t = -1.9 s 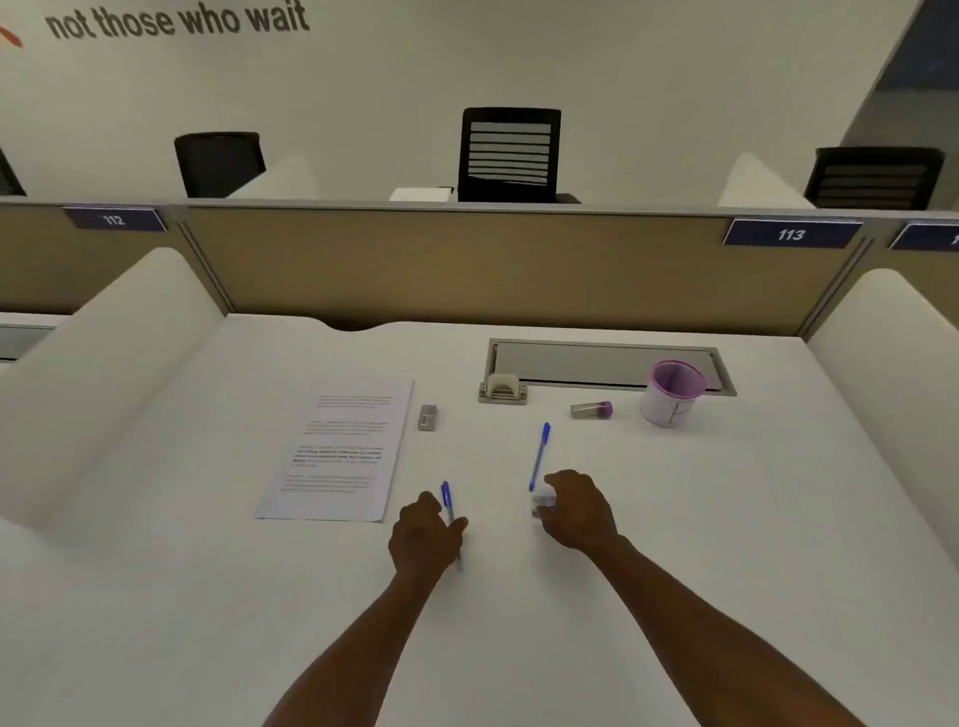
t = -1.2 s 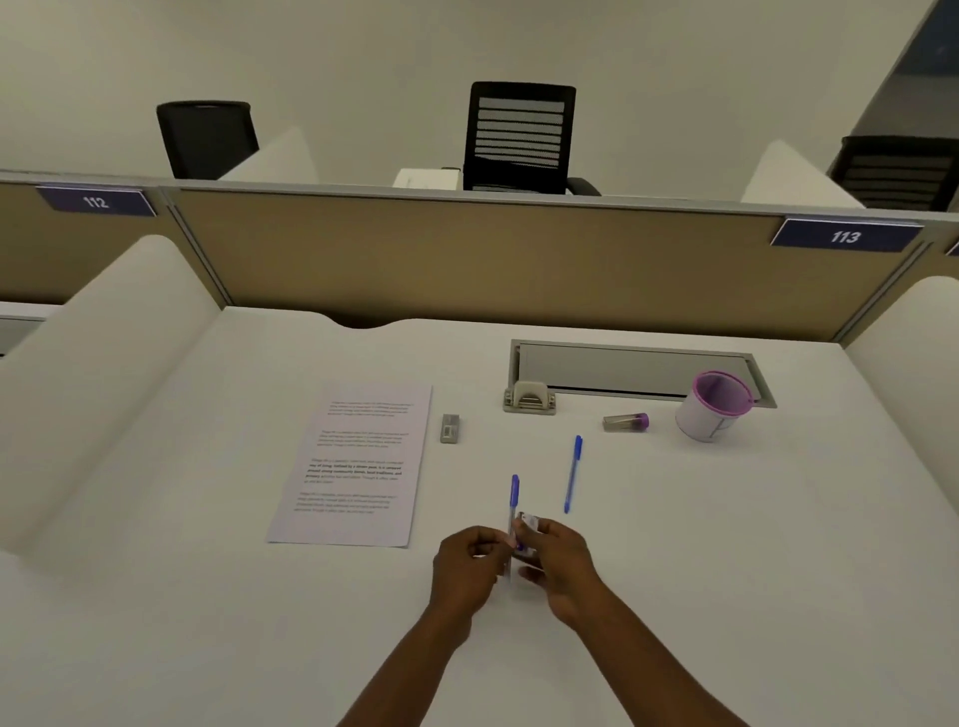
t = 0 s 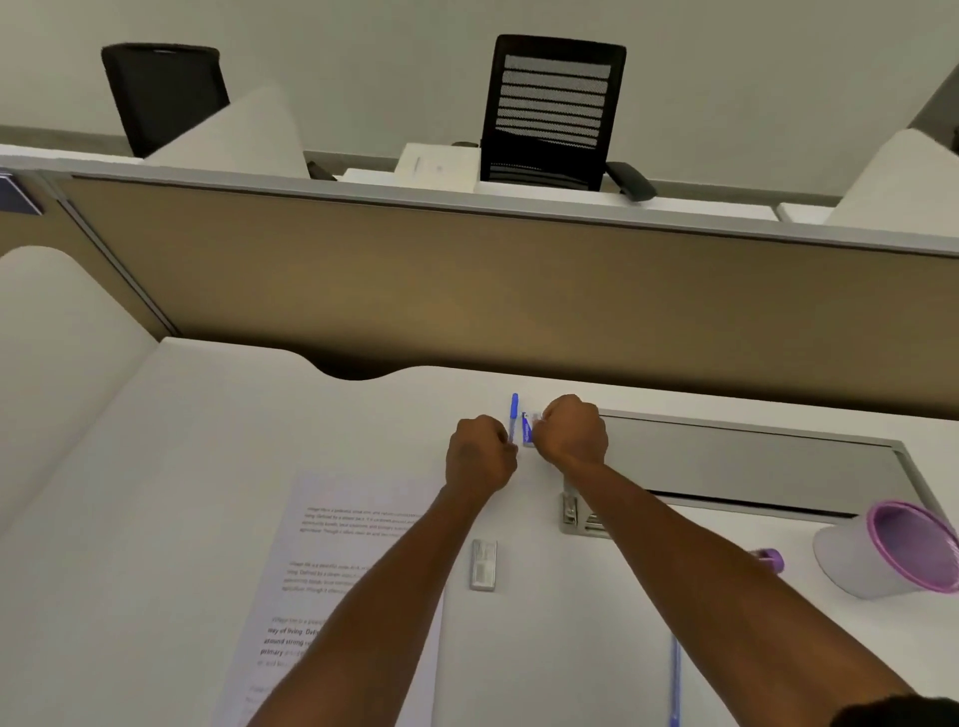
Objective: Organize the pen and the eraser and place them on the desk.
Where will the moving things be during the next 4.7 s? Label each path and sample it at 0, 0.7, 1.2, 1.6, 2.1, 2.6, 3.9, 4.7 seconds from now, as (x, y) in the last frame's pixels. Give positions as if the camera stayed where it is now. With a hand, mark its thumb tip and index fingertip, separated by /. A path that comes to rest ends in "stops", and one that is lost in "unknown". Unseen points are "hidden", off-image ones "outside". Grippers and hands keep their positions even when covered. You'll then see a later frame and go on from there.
blue ballpoint pen: (676, 675) (676, 675) (682, 651) (653, 659) (502, 458) (500, 418) (509, 425) (509, 425)
grey eraser: (482, 564) (482, 564) (493, 588) (503, 611) (472, 469) (461, 427) (489, 426) (494, 432)
small tube with purple cap: (761, 561) (761, 561) (761, 561) (761, 561) (761, 561) (761, 561) (761, 561) (742, 563)
left hand: (515, 441)/(501, 438) (514, 446)/(505, 438) (507, 584)/(497, 544) (519, 630)/(490, 585) (486, 479)/(471, 452) (474, 435)/(458, 415) (500, 439)/(475, 410) (490, 443)/(468, 415)
right hand: (535, 417)/(549, 424) (589, 431)/(583, 435) (639, 661)/(679, 646) (650, 668)/(659, 655) (505, 457)/(505, 454) (498, 428)/(505, 419) (547, 410)/(544, 409) (755, 562)/(749, 527)

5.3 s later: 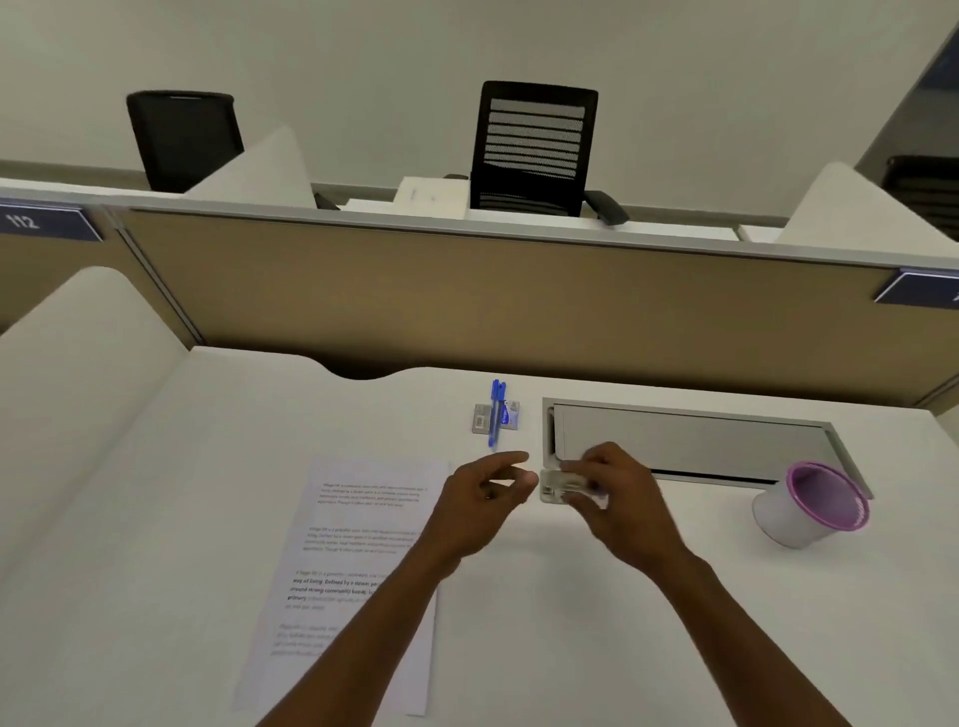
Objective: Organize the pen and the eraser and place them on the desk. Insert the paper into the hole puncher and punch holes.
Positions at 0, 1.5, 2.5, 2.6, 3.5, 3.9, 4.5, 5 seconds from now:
small tube with purple cap: (571, 481) (469, 412) stops
printed paper sheets: (354, 573) (354, 573) (354, 573) (368, 569) (376, 560) (398, 563) (518, 691) (537, 642)
left hand: (534, 477)/(529, 457) (466, 415)/(451, 417) (300, 618)/(275, 602) (302, 624)/(269, 609) (262, 625)/(274, 591) (277, 652)/(297, 630) (390, 691)/(416, 695) (403, 637)/(411, 641)
right hand: (563, 498)/(561, 470) (469, 594)/(467, 577) (429, 662)/(449, 605) (413, 677)/(436, 604) (417, 686)/(422, 626) (480, 594)/(497, 567) (552, 600)/(564, 589) (627, 619)/(621, 615)

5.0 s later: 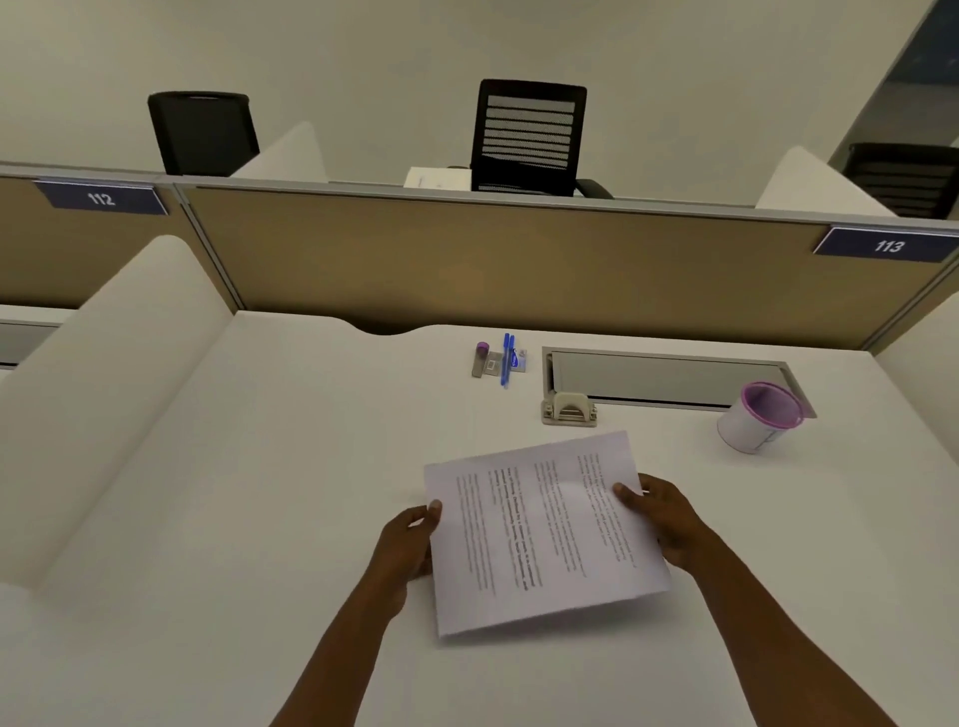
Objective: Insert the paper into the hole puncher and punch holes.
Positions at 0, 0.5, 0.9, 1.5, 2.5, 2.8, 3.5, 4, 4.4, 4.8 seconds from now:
printed paper sheets: (542, 531) (549, 527) (576, 491) (580, 489) (575, 482) (573, 481) (569, 481) (568, 481) (562, 481) (560, 480)
left hand: (440, 503)/(444, 514) (452, 507)/(448, 482) (484, 467)/(478, 446) (492, 461)/(486, 443) (490, 438)/(490, 425) (482, 439)/(487, 427) (480, 433)/(482, 415) (480, 434)/(480, 415) (474, 435)/(472, 419) (475, 428)/(473, 412)
right hand: (611, 487)/(608, 491) (634, 493)/(629, 499) (661, 468)/(656, 469) (663, 465)/(659, 465) (665, 452)/(662, 442) (663, 451)/(658, 443) (659, 449)/(656, 437) (655, 447)/(654, 436) (650, 440)/(649, 431) (645, 440)/(647, 430)

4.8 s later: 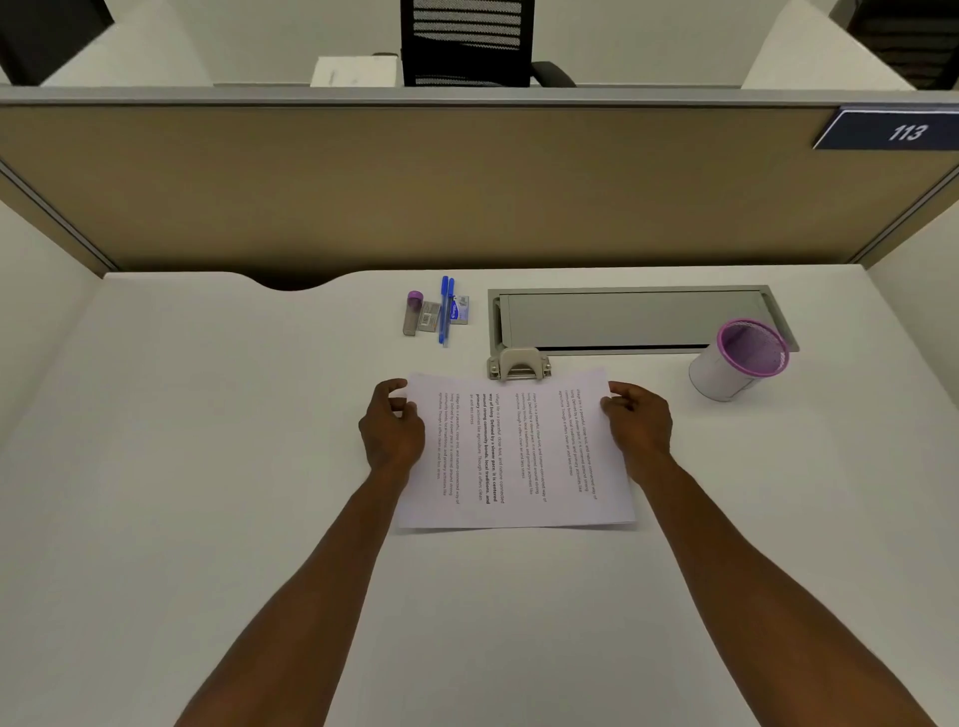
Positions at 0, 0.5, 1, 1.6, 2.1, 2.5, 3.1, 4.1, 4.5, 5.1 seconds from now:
left hand: (406, 405)/(403, 384) (417, 404)/(412, 385) (417, 405)/(422, 386) (428, 388)/(432, 382) (425, 390)/(431, 384) (426, 389)/(429, 380) (432, 391)/(415, 371) (453, 406)/(425, 377) (470, 474)/(435, 425) (474, 476)/(438, 428)
right hand: (606, 400)/(609, 386) (614, 400)/(618, 387) (615, 393)/(616, 381) (602, 382)/(608, 370) (599, 385)/(595, 376) (597, 380)/(594, 370) (614, 391)/(618, 372) (593, 371)/(601, 352) (535, 376)/(529, 349) (524, 350)/(525, 350)

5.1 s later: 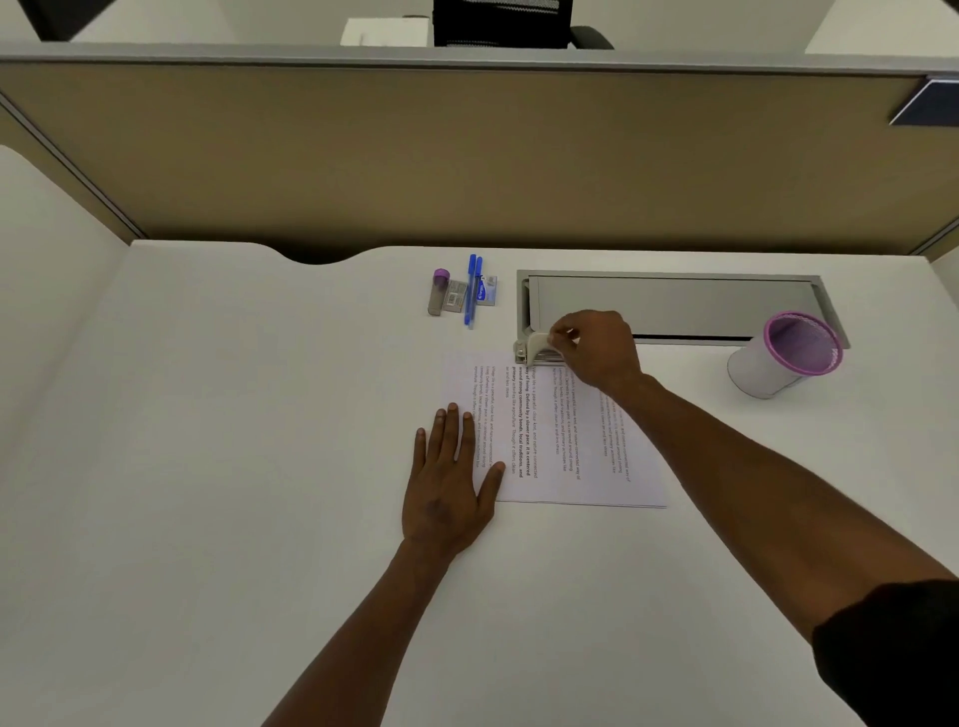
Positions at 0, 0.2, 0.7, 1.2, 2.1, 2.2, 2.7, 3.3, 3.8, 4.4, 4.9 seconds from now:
printed paper sheets: (550, 426) (550, 426) (550, 426) (550, 426) (550, 426) (550, 426) (550, 426) (554, 425) (554, 427) (542, 448) (544, 497)
left hand: (497, 464)/(462, 413) (498, 464)/(462, 413) (497, 463)/(462, 412) (497, 463)/(462, 412) (498, 463)/(462, 412) (498, 463)/(462, 412) (496, 463)/(461, 412) (516, 392)/(500, 348) (526, 385)/(524, 343) (530, 394)/(526, 343) (526, 408)/(515, 363)
right hand: (554, 336)/(555, 335) (545, 338)/(552, 329) (548, 341)/(554, 336) (546, 342)/(553, 337) (547, 339)/(552, 330) (547, 337)/(550, 330) (590, 324)/(586, 319) (581, 386)/(595, 351) (577, 395)/(592, 355) (593, 377)/(588, 376) (587, 416)/(581, 414)

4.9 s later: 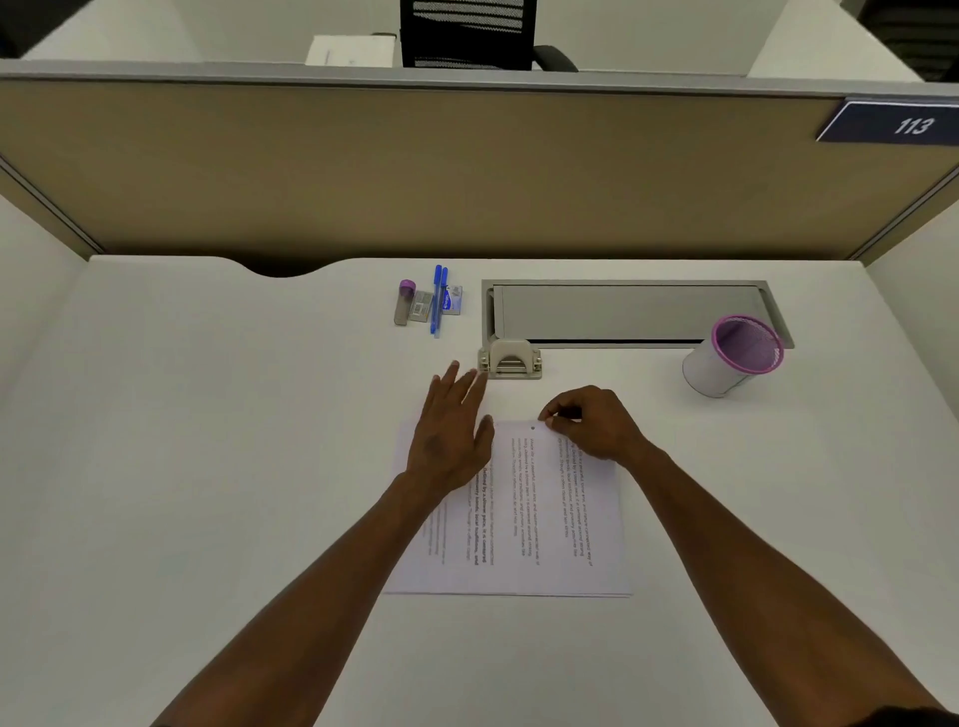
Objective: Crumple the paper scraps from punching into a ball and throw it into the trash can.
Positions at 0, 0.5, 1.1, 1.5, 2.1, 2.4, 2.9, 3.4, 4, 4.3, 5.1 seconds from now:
printed paper sheets: (509, 499) (511, 539) (516, 507) (530, 496) (564, 459) (580, 467) (586, 465) (592, 476) (583, 476) (588, 472) (607, 455)
left hand: (489, 413)/(478, 370) (481, 451)/(482, 452) (442, 468)/(448, 461) (444, 495)/(449, 480) (463, 465)/(474, 448) (477, 480)/(486, 459) (479, 480)/(488, 454) (482, 481)/(493, 470) (476, 479)/(489, 454) (483, 471)/(500, 460) (483, 441)/(485, 431)
right hand: (549, 419)/(544, 417) (542, 430)/(539, 418) (582, 543)/(605, 520) (585, 510)/(588, 494) (625, 486)/(626, 461) (645, 497)/(651, 469) (657, 487)/(654, 460) (662, 487)/(658, 463) (656, 490)/(649, 465) (657, 487)/(650, 463) (684, 463)/(683, 444)

